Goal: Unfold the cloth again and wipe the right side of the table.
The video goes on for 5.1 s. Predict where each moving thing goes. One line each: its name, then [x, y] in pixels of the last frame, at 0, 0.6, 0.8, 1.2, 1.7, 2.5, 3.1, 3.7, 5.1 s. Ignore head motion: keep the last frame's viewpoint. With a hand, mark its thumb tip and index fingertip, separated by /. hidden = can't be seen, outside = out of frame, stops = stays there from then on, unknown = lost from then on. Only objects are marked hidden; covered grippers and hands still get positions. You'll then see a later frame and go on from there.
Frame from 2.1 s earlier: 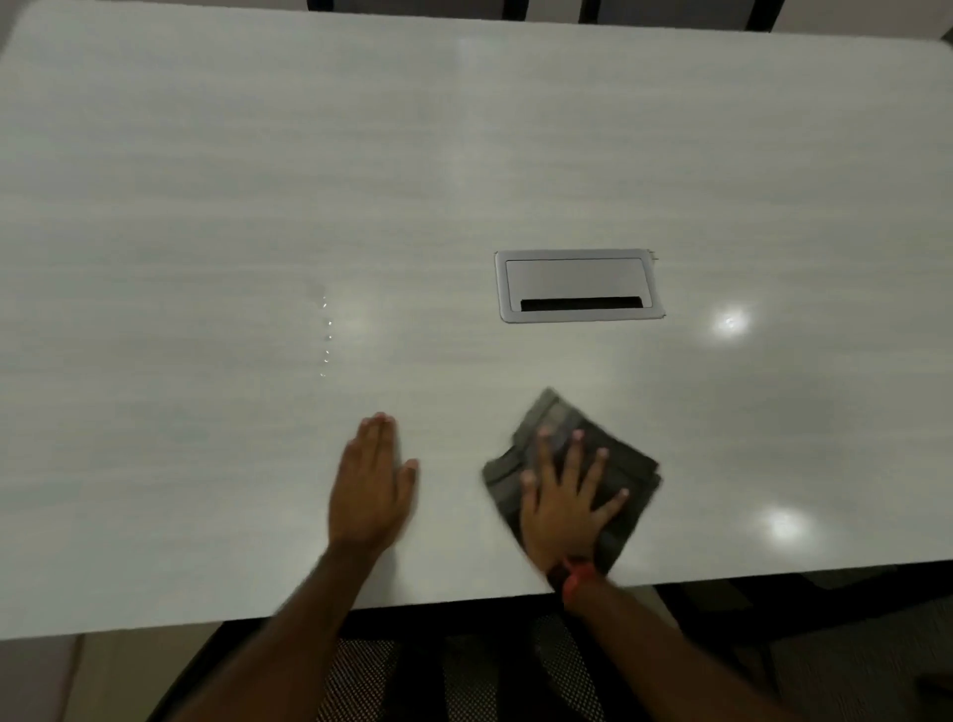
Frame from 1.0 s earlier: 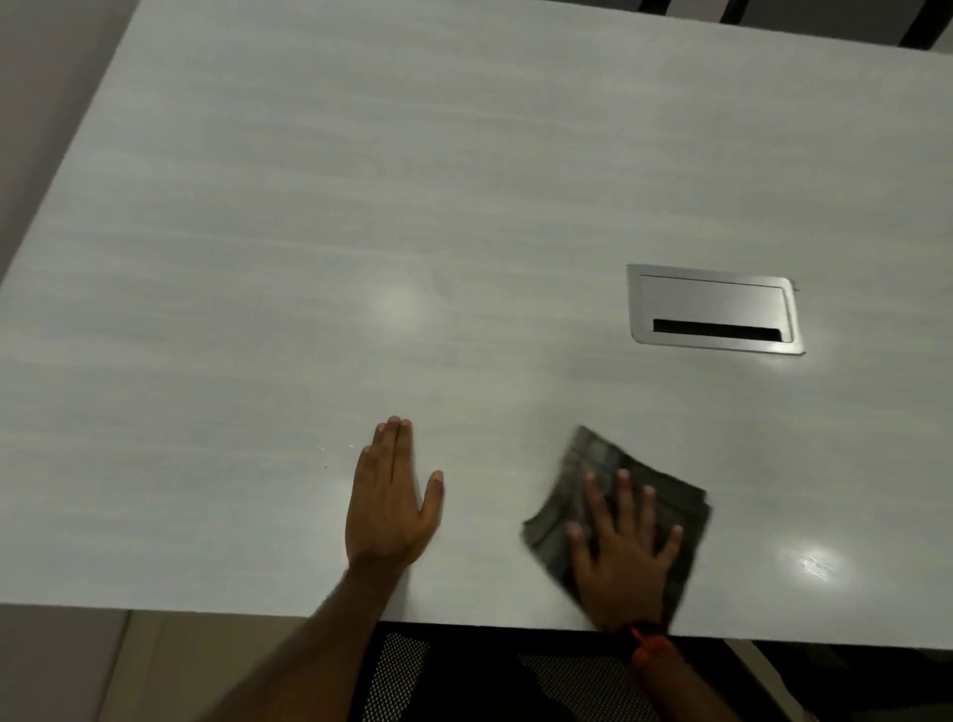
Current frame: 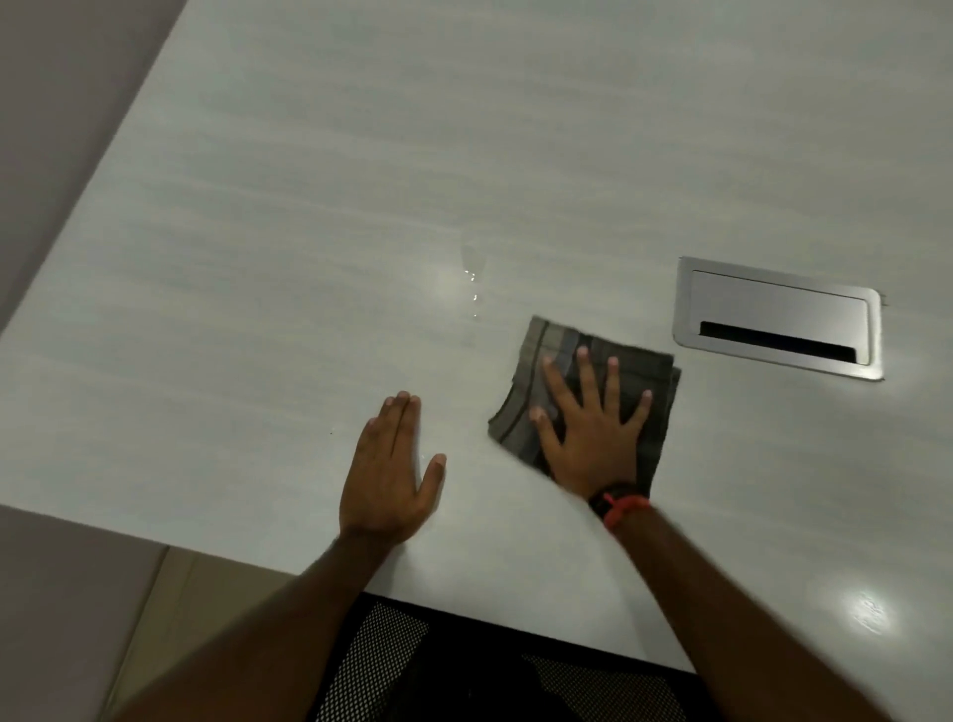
dark gray plaid cloth: [587, 409] [622, 344] [509, 357] [512, 345] [530, 394] [480, 321] [470, 388] [590, 441] [509, 404]
left hand: [437, 456]/[409, 402] [436, 455]/[408, 402] [438, 455]/[410, 401] [438, 454]/[409, 402] [433, 454]/[408, 402] [338, 418]/[319, 370] stops
right hand: [537, 409]/[552, 363] [571, 329]/[599, 297] [463, 360]/[473, 318] [468, 346]/[475, 305] [490, 397]/[492, 352] [438, 312]/[466, 279] [428, 384]/[444, 342] [547, 419]/[581, 387] [462, 389]/[495, 352]

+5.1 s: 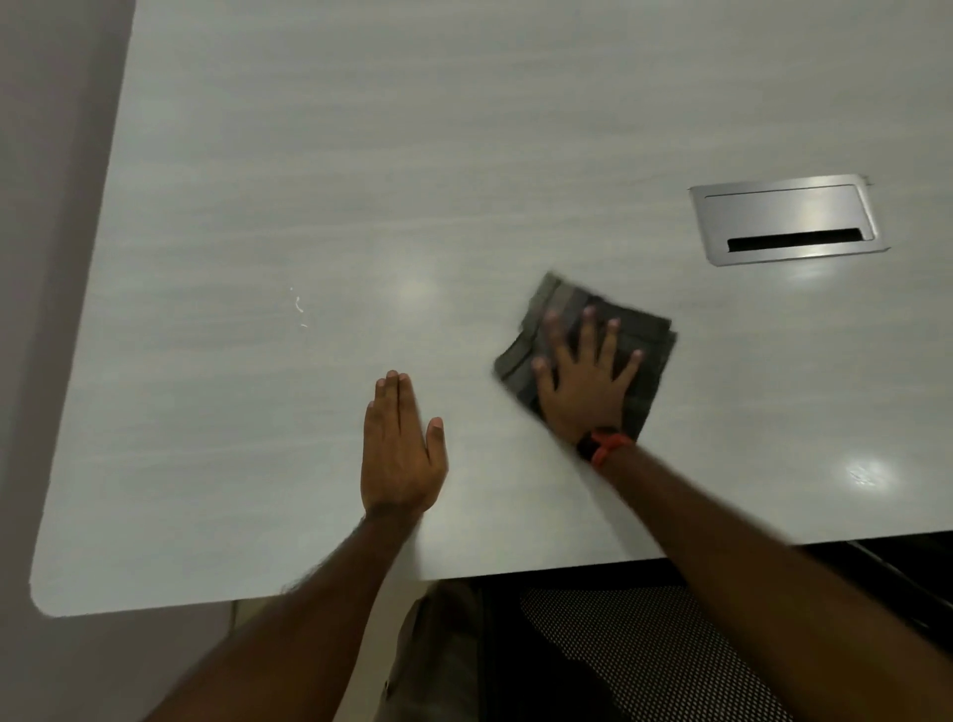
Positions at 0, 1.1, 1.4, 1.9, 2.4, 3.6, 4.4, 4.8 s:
dark gray plaid cloth: [587, 362] [528, 482] [474, 389] [426, 359] [361, 337] [410, 284] [366, 455] [353, 477]
left hand: [431, 422]/[396, 384] [398, 414]/[371, 375] [270, 432]/[249, 396] [236, 433]/[207, 393] stops
right hand: [541, 361]/[556, 319] [477, 499]/[488, 443] [419, 385]/[447, 341] [370, 351]/[418, 316] [307, 334]/[347, 297] [365, 286]/[385, 249] [316, 455]/[334, 403] [311, 485]/[321, 432]

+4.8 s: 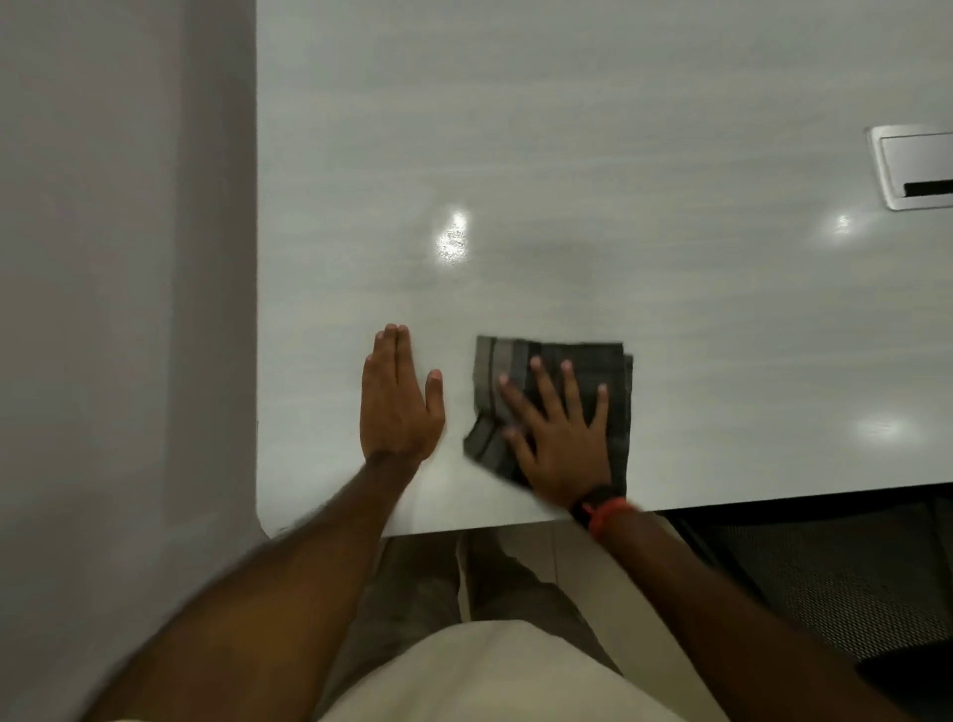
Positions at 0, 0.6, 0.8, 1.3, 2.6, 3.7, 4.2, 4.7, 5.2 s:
dark gray plaid cloth: [552, 418] [552, 335] [422, 398] [357, 320] [417, 396] [371, 311] [368, 365] [475, 426] [539, 448]
left hand: [433, 374]/[396, 333] [330, 432]/[299, 397] [325, 445]/[295, 408] [313, 444]/[300, 412] [309, 473]/[269, 443] [266, 605]/[277, 554] [274, 619]/[278, 549] [308, 543]/[316, 500] [420, 477]/[416, 437]
right hand: [510, 426]/[513, 375] [502, 334]/[520, 295] [385, 421]/[371, 375] [329, 346]/[306, 308] [373, 422]/[379, 372] [327, 339]/[323, 292] [331, 399]/[313, 353] [425, 445]/[428, 395] [495, 462]/[497, 404]

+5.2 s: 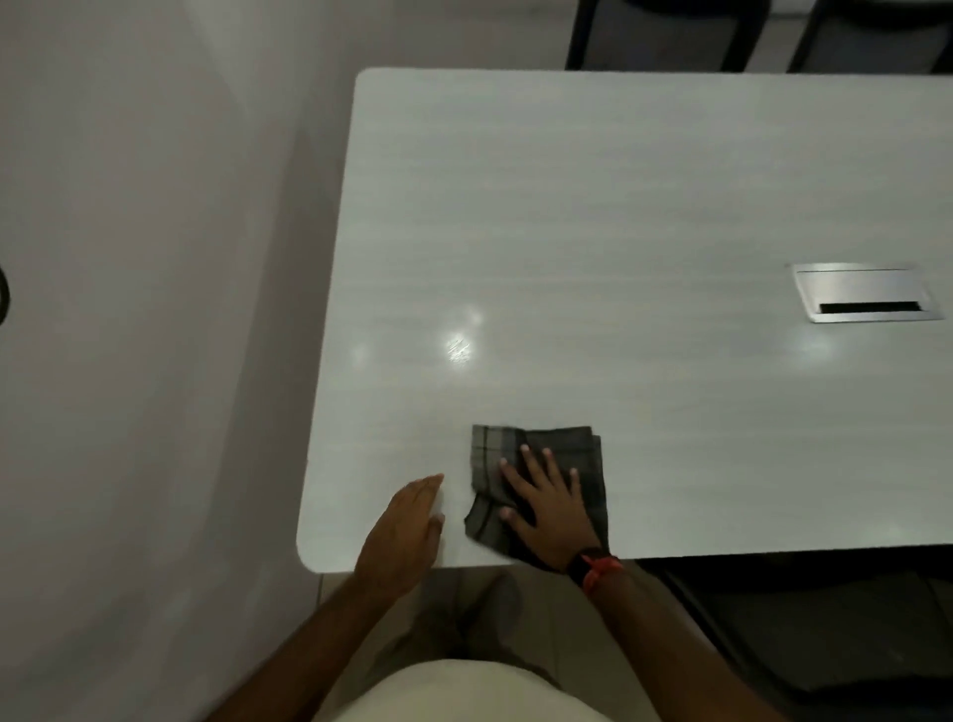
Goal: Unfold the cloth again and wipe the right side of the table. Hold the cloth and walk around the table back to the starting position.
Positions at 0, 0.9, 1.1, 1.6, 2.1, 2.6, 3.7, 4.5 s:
dark gray plaid cloth: [539, 494] [548, 473] [586, 453] [719, 533] [763, 581] outside outside outside
left hand: [441, 510]/[437, 480] [493, 450]/[489, 455] [512, 424]/[508, 390] [652, 542]/[666, 451] [726, 532]/[728, 526] outside outside outside
right hand: [502, 505]/[505, 457] [607, 480]/[608, 487] [653, 481]/[675, 465] [747, 510]/[761, 471] [814, 607]/[816, 605] outside outside outside

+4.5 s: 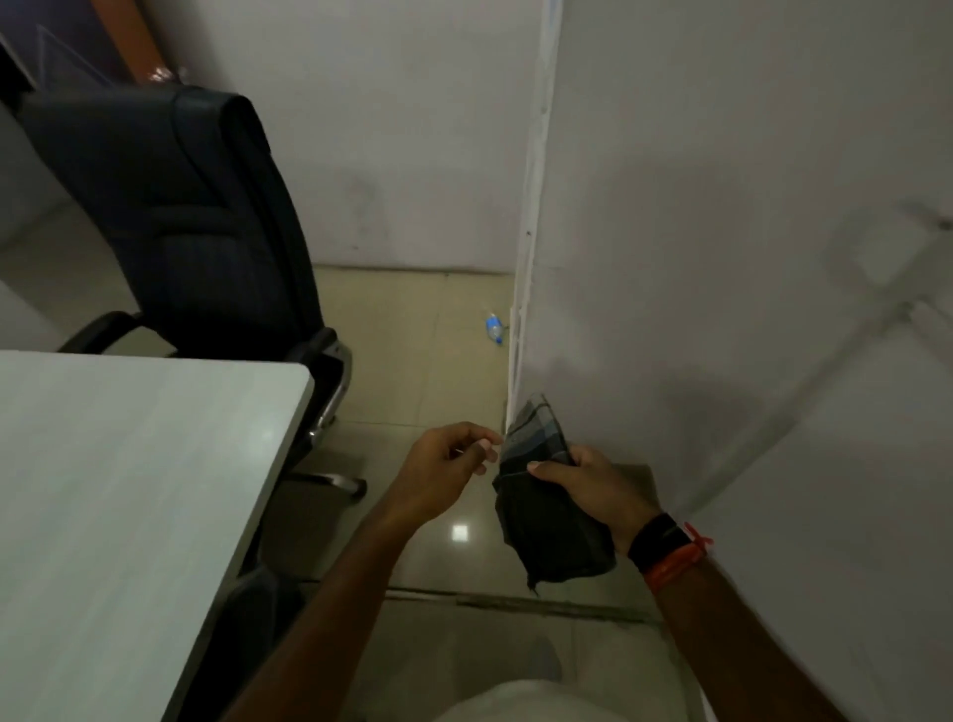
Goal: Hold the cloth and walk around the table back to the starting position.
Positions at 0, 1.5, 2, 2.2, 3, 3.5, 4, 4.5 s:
dark gray plaid cloth: [546, 502] [384, 130] [333, 107] [295, 98] [67, 143] outside outside outside
left hand: [484, 443]/[500, 443] [351, 119]/[357, 118] [300, 101]/[305, 105] [262, 89]/[267, 92] [39, 147]/[40, 151] outside outside outside
right hand: [526, 464]/[522, 459] [370, 120]/[371, 124] [320, 101]/[321, 105] [282, 92]/[282, 96] [59, 142]/[49, 150] outside outside outside

